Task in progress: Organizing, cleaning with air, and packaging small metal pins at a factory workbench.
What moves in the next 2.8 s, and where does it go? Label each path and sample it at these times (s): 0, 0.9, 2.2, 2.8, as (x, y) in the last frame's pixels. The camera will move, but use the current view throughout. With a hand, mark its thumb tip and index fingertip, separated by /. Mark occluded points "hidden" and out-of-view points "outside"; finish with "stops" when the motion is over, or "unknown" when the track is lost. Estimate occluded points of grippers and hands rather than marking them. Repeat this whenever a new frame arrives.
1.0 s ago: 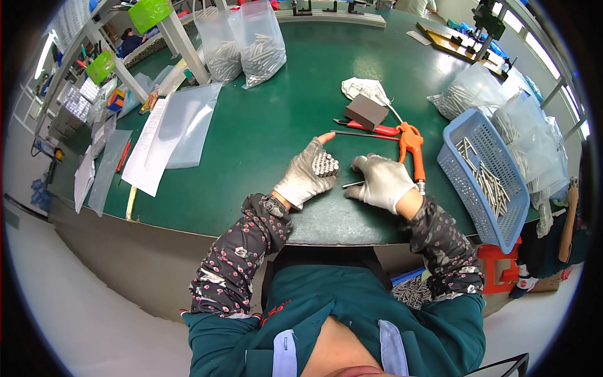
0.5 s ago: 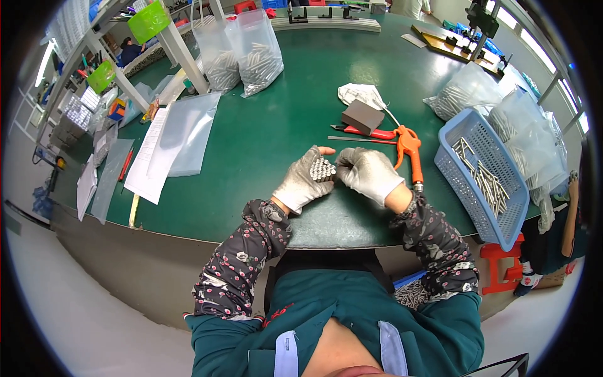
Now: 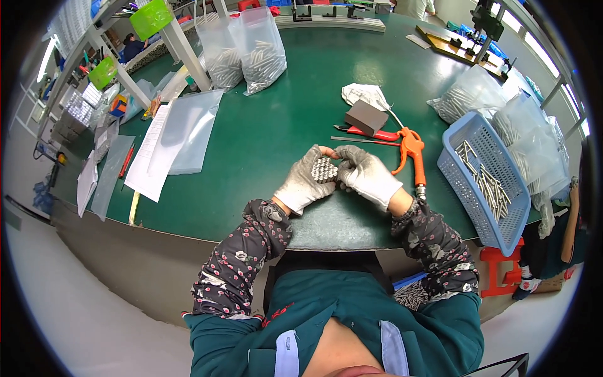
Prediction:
dark gray sanding block: (366, 117) (355, 153) (378, 133) (378, 169)
left hand: (338, 186)/(334, 155) (335, 181)/(331, 152) (337, 184)/(326, 132) (335, 187)/(327, 134)
right hand: (343, 168)/(336, 163) (356, 177)/(361, 142) (377, 151)/(381, 120) (368, 132)/(366, 130)

